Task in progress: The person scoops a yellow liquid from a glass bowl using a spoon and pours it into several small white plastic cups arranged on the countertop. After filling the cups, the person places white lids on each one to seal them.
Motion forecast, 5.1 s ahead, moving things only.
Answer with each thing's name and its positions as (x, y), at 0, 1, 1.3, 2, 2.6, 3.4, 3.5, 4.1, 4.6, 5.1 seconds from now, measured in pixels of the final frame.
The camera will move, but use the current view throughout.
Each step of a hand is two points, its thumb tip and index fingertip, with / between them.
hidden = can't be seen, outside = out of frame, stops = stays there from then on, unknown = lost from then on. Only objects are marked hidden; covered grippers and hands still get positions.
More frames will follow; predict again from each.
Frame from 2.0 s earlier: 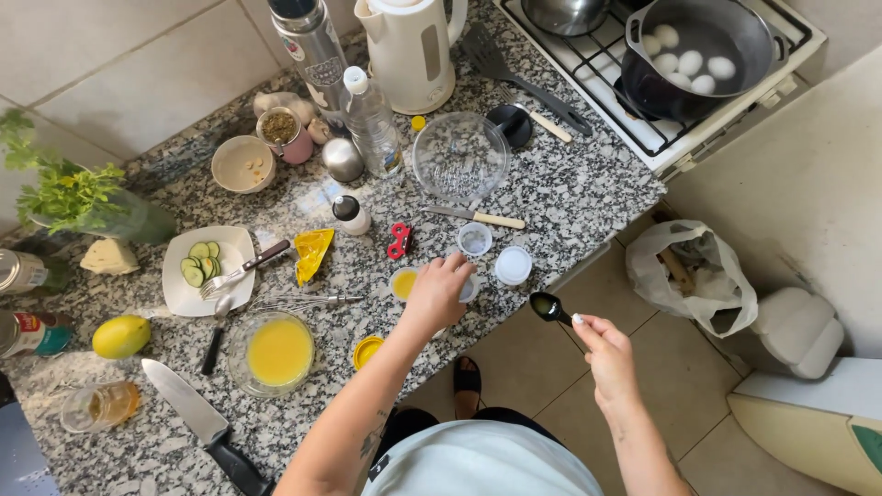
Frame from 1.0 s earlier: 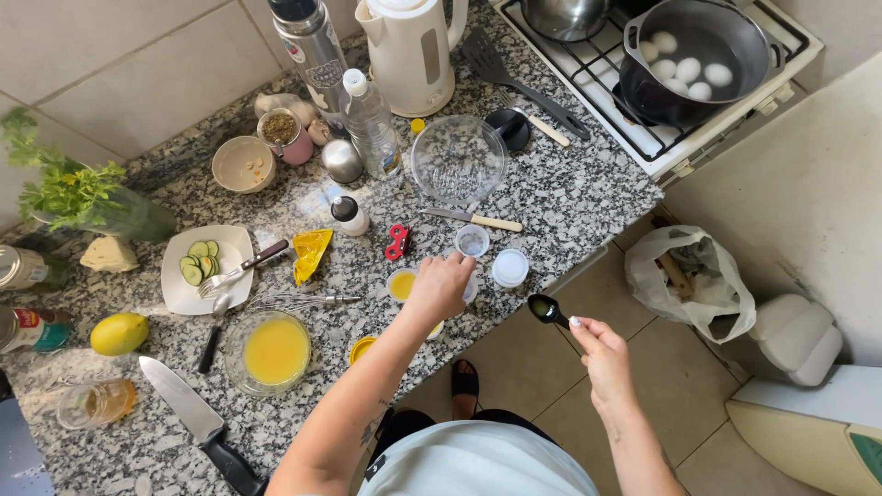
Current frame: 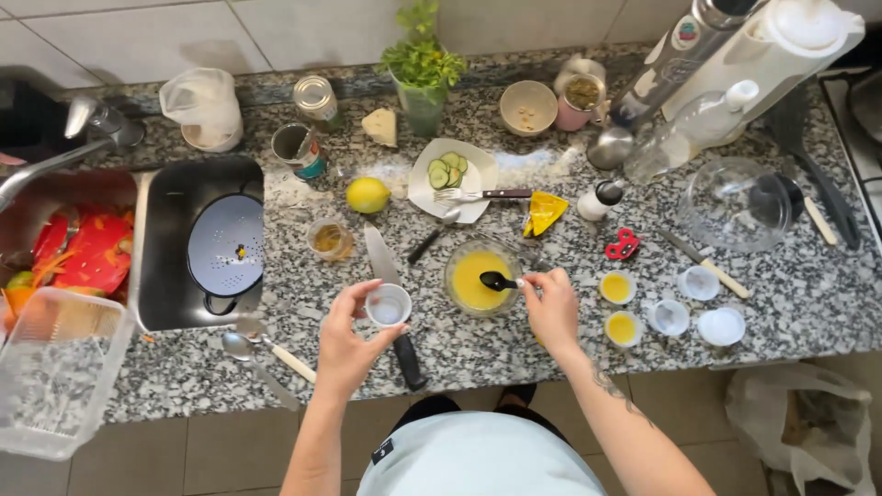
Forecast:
black measuring spoon: (502, 282) (489, 288) (493, 280) (473, 286) (483, 287) (488, 289) (494, 285) (479, 282) (470, 285) (485, 293)
small white plastic cup: (389, 304) (427, 291) (456, 287) (462, 283) (421, 286) (429, 284) (434, 284) (459, 285) (459, 285) (434, 284)
left hand: (406, 329)/(377, 282) (436, 309)/(413, 263) (463, 306)/(441, 259) (473, 304)/(447, 257) (431, 305)/(401, 262) (438, 303)/(411, 261) (442, 302)/(415, 261) (468, 309)/(447, 259) (468, 308)/(444, 261) (441, 303)/(415, 258)
right hand: (523, 281)/(524, 283) (504, 291)/(505, 291) (512, 281)/(513, 284) (500, 298)/(494, 295) (504, 285)/(507, 291) (505, 290)/(503, 291) (511, 287)/(511, 288) (505, 280)/(505, 286) (494, 296)/(492, 295) (508, 289)/(508, 294)

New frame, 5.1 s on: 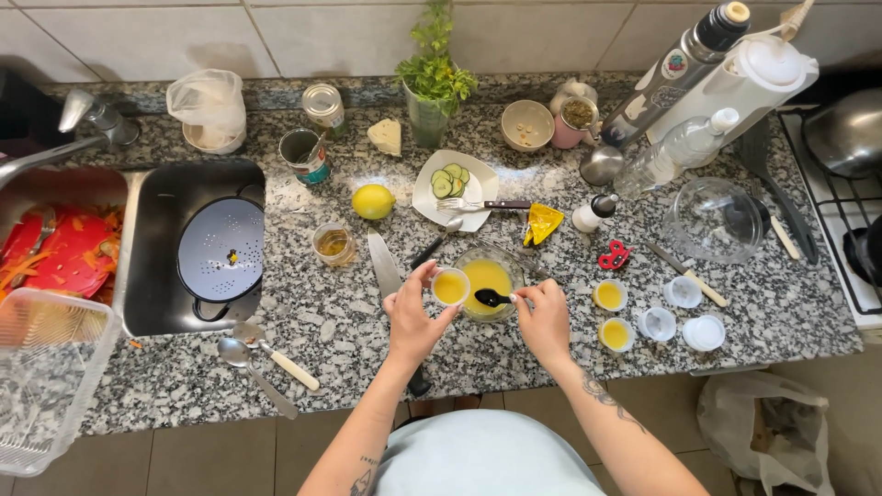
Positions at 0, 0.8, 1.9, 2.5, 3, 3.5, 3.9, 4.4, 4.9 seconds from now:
black measuring spoon: (495, 298) (505, 280) (514, 303) (662, 361) (776, 389) (789, 396) (789, 391) (784, 391) (786, 397)
small white plastic cup: (451, 287) (460, 286) (492, 299) (605, 344) (663, 295) (649, 286) stops
left hand: (457, 306)/(433, 262) (466, 307)/(445, 263) (495, 320)/(488, 271) (622, 368)/(642, 323) (707, 317)/(699, 279) (684, 306)/(690, 274) (666, 288)/(700, 268) (675, 323)/(700, 315) (672, 331)/(701, 320)
right hand: (517, 294)/(516, 299) (523, 282)/(523, 283) (539, 312)/(536, 315) (681, 378)/(674, 374) (805, 409)/(789, 403) (818, 418)/(803, 412) stops

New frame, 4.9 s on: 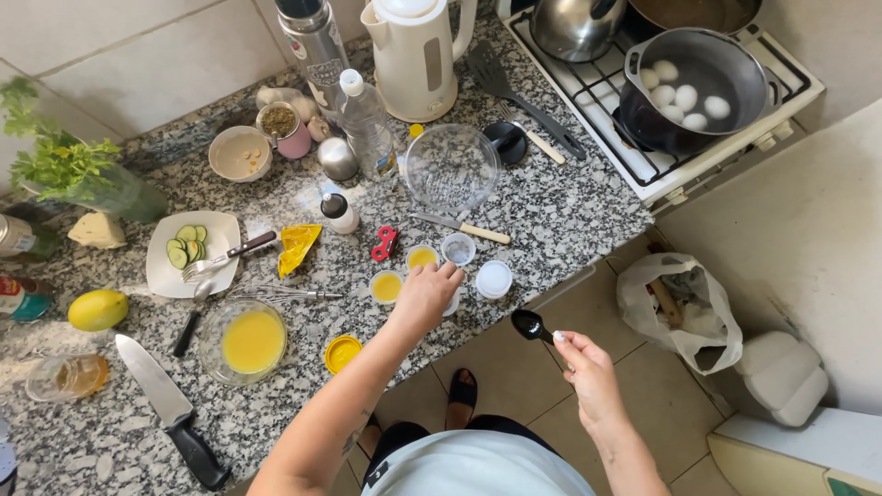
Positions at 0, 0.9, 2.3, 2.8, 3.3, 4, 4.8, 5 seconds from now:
black measuring spoon: (535, 328) (528, 329) (245, 358) (217, 352) (193, 364) (213, 344) (239, 360) (219, 356)
small white plastic cup: (445, 299) (447, 300) (81, 447) (157, 385) (207, 361) (181, 370) (148, 383) (159, 377)
left hand: (435, 303)/(457, 279) (442, 321)/(450, 281) (44, 483)/outside (130, 417)/(65, 379) (185, 394)/(137, 354) (156, 406)/(101, 370) (124, 414)/(62, 385) (134, 408)/(75, 379)
right hand: (558, 338)/(552, 335) (550, 341)/(546, 337) (258, 353)/(267, 354) (229, 347)/(238, 349) (210, 352)/(225, 355) (231, 341)/(242, 343) (256, 352)/(262, 354) (229, 350)/(235, 353)

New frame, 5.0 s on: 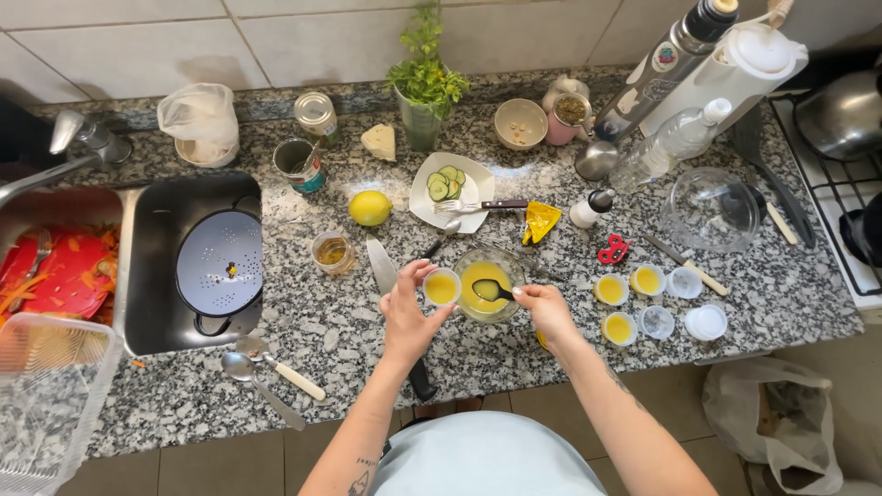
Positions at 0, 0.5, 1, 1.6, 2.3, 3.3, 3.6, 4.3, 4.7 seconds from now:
black measuring spoon: (495, 291) (495, 286) (490, 286) (499, 294) (502, 282) (499, 293) (517, 300) (700, 357) (818, 383)
small white plastic cup: (441, 287) (472, 287) (477, 285) (453, 284) (453, 284) (477, 290) (489, 298) (630, 338) (697, 350)
left hand: (453, 306)/(428, 264) (485, 312)/(464, 265) (489, 307)/(468, 261) (467, 305)/(441, 260) (466, 305)/(442, 260) (489, 311)/(472, 264) (500, 319)/(491, 270) (658, 366)/(678, 321) (727, 375)/(741, 337)
right hand: (512, 289)/(506, 293) (521, 282)/(522, 290) (510, 300)/(511, 304) (519, 291)/(522, 296) (522, 284)/(519, 287) (522, 294)/(518, 298) (540, 306)/(533, 309) (725, 375)/(715, 372) (848, 403)/(834, 401)

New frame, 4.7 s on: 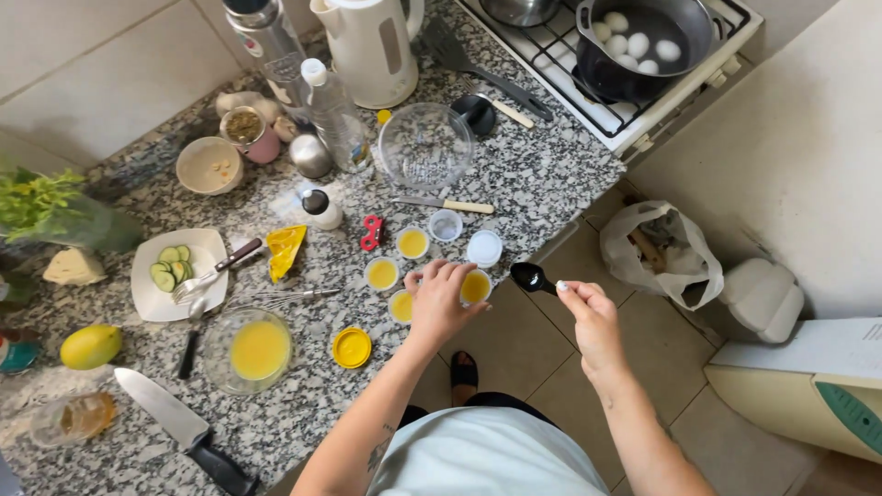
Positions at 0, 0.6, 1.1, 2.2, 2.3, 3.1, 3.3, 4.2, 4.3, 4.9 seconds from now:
black measuring spoon: (535, 278) (543, 271) (518, 271) (239, 358) (245, 362) (231, 346) (216, 348) (203, 356) (219, 347) (243, 368)
small white plastic cup: (436, 277) (434, 276) (433, 275) (106, 464) (112, 459) (190, 377) (213, 369) (201, 374) (196, 378) (177, 392)
left hand: (481, 308)/(472, 267) (470, 305)/(463, 250) (438, 295)/(431, 253) outside/(18, 472) outside/(20, 470) (166, 410)/(114, 383) (191, 399)/(142, 368) (180, 409)/(126, 378) (175, 414)/(119, 384) (153, 426)/(95, 400)
right hand: (560, 284)/(556, 286) (569, 275)/(564, 278) (543, 274)/(539, 277) (253, 345)/(261, 347) (260, 354)/(269, 353) (245, 335)/(256, 339) (230, 334)/(243, 337) (221, 345)/(235, 346) (234, 336)/(249, 341) (252, 351)/(262, 350)

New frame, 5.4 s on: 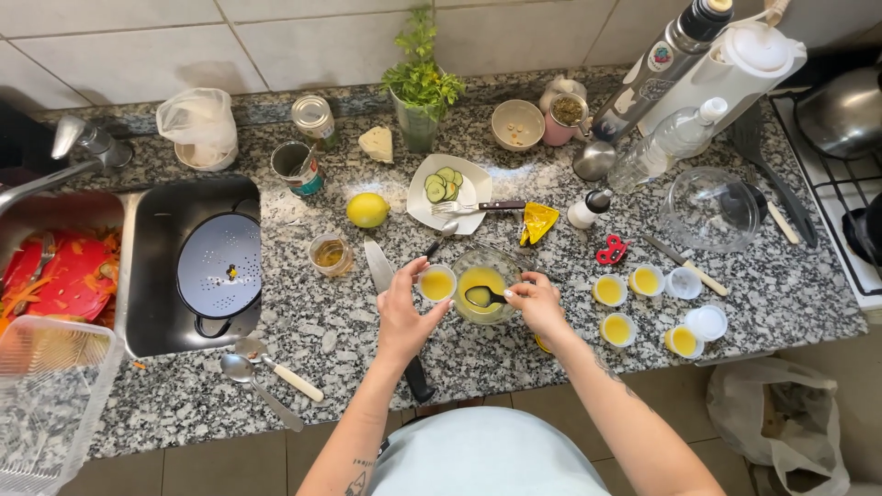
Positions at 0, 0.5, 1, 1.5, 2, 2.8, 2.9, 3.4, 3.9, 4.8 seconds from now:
black measuring spoon: (488, 296) (499, 279) (486, 289) (503, 273) (488, 297) (508, 282) (505, 281) (498, 283) (509, 280) hidden
small white plastic cup: (437, 284) (461, 287) (472, 288) (458, 286) (442, 288) (461, 287) (469, 289) (479, 288) (474, 284) (506, 298)
left hand: (448, 302)/(424, 259) (472, 309)/(453, 262) (482, 314)/(464, 265) (469, 309)/(447, 263) (455, 307)/(431, 263) (473, 308)/(452, 262) (480, 311)/(462, 263) (487, 311)/(472, 262) (485, 304)/(466, 258) (512, 321)/(504, 271)
right hand: (507, 289)/(503, 298) (521, 274)/(520, 283) (506, 288)/(509, 290) (527, 273)/(528, 279) (508, 293)/(509, 297) (531, 280)/(527, 289) (529, 277)/(527, 287) (518, 282)/(522, 286) (529, 288)/(521, 293) (548, 331)/(543, 321)

